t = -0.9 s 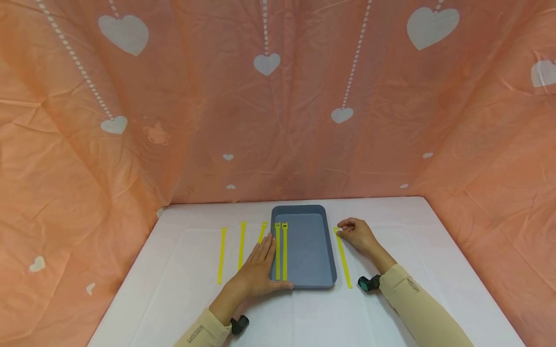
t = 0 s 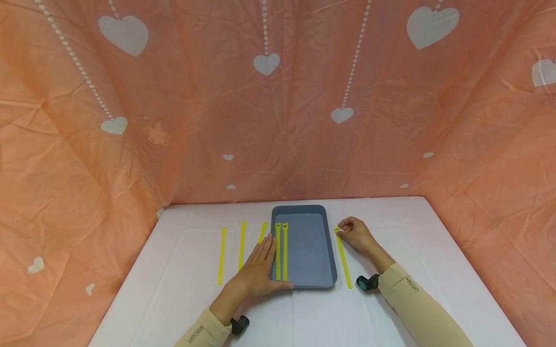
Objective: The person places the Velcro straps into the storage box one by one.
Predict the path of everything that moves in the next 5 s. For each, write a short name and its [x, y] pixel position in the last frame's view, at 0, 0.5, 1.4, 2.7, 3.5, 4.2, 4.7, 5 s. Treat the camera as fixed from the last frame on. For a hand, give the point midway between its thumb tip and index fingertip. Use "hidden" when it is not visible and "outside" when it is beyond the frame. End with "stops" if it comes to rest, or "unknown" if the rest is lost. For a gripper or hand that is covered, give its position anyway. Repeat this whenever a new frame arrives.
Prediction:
yellow Velcro strap: [344, 257] [344, 258] [345, 258] [343, 245] [343, 231] [335, 229] [323, 235] [314, 239]
right hand: [336, 232] [335, 232] [335, 230] [340, 215] [341, 206] [334, 202] [320, 208] [311, 213]

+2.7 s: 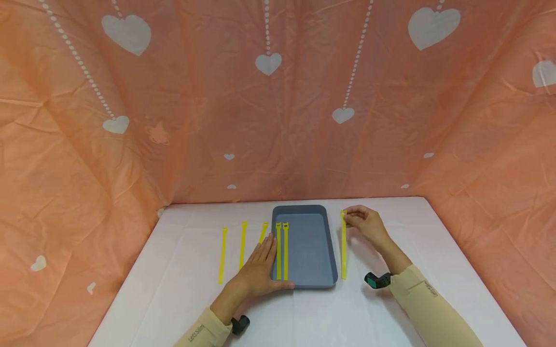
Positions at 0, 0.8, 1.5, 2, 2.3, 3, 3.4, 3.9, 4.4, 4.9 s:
yellow Velcro strap: [344, 245] [344, 231] [336, 229] [323, 234] [314, 239] [302, 243] [299, 247] stops
right hand: [341, 214] [342, 205] [335, 201] [321, 208] [312, 213] [301, 216] [299, 217] [296, 220] [294, 222] [292, 224]

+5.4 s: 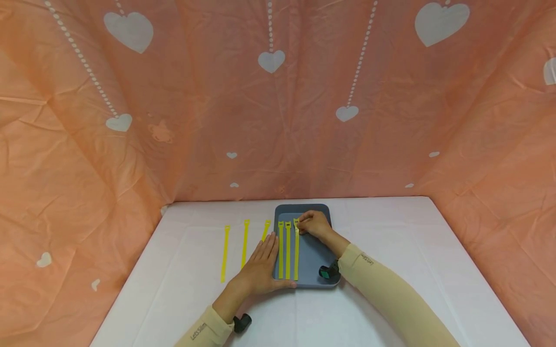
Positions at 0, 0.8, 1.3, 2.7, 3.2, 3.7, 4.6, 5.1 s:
right hand: [294, 224] [294, 226] [294, 226] [294, 226] [294, 225] [297, 225] [313, 238] [317, 245]

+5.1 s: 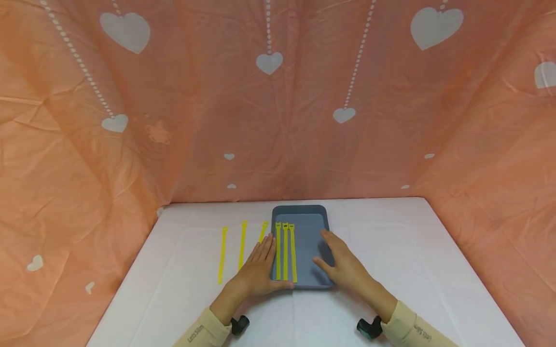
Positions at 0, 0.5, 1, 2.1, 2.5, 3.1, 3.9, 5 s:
left hand: [281, 262] [281, 262] [280, 262] [250, 238] [231, 232] [222, 229] stops

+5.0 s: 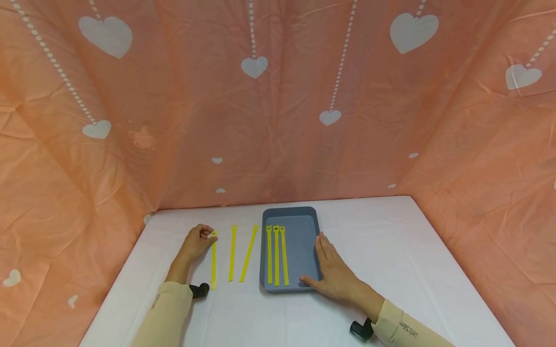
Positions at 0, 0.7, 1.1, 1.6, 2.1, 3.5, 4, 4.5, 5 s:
yellow Velcro strap: [214, 260] [211, 260] [209, 261] [211, 257] [216, 249] [247, 231] [261, 234] [272, 235] [284, 237]
left hand: [211, 236] [209, 234] [206, 234] [208, 226] [213, 219] [245, 204] [258, 206] [271, 208] [284, 212]

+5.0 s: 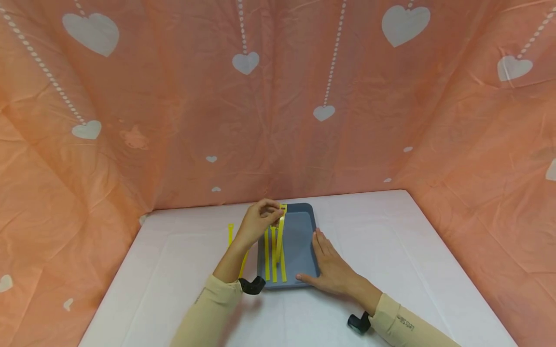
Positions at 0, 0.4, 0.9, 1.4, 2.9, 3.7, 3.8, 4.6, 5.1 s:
yellow Velcro strap: [280, 234] [289, 236] [296, 237] [299, 240] [310, 248] stops
left hand: [279, 210] [288, 211] [292, 213] [292, 212] [300, 224] [302, 225] [302, 225] [301, 226] [298, 219]

